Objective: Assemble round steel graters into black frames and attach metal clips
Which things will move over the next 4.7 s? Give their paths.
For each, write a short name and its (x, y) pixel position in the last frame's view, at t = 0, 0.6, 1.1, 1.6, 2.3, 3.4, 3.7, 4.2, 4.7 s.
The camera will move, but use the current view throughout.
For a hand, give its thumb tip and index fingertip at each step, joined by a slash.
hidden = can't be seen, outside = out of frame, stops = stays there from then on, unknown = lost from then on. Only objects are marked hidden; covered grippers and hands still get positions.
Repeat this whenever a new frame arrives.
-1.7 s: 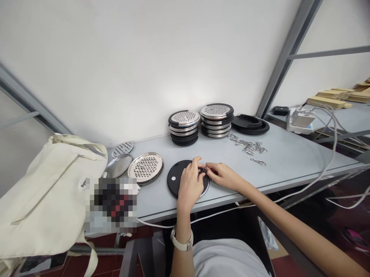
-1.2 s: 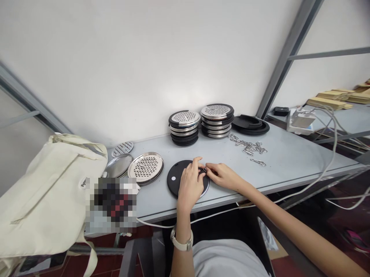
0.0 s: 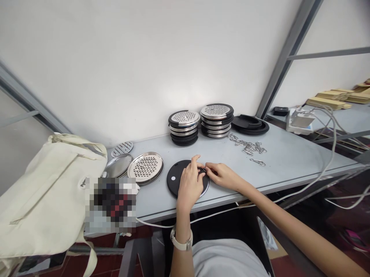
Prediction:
left hand: (201, 174)/(203, 158) (200, 172)/(202, 157) (203, 174)/(203, 159) (210, 181)/(214, 169) (203, 177)/(208, 169) stops

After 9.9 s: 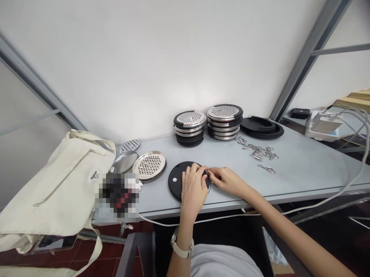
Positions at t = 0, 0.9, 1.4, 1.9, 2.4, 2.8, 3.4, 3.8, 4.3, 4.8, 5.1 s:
small metal clip: (208, 172) (207, 171) (208, 171) (208, 171) (208, 171) (209, 172) (216, 167) (214, 167) (205, 169) stops
left hand: (204, 175)/(210, 171) (204, 175)/(210, 171) (204, 175)/(210, 171) (204, 175)/(210, 171) (204, 175)/(210, 172) (205, 175)/(211, 172) (202, 173)/(205, 171) (202, 173)/(204, 172) (202, 174)/(203, 169) stops
right hand: (208, 173)/(211, 181) (209, 173)/(214, 181) (209, 173)/(214, 179) (209, 172)/(214, 179) (209, 172)/(214, 179) (209, 173)/(214, 179) (216, 168)/(223, 175) (213, 167)/(220, 175) (206, 169)/(210, 177) stops

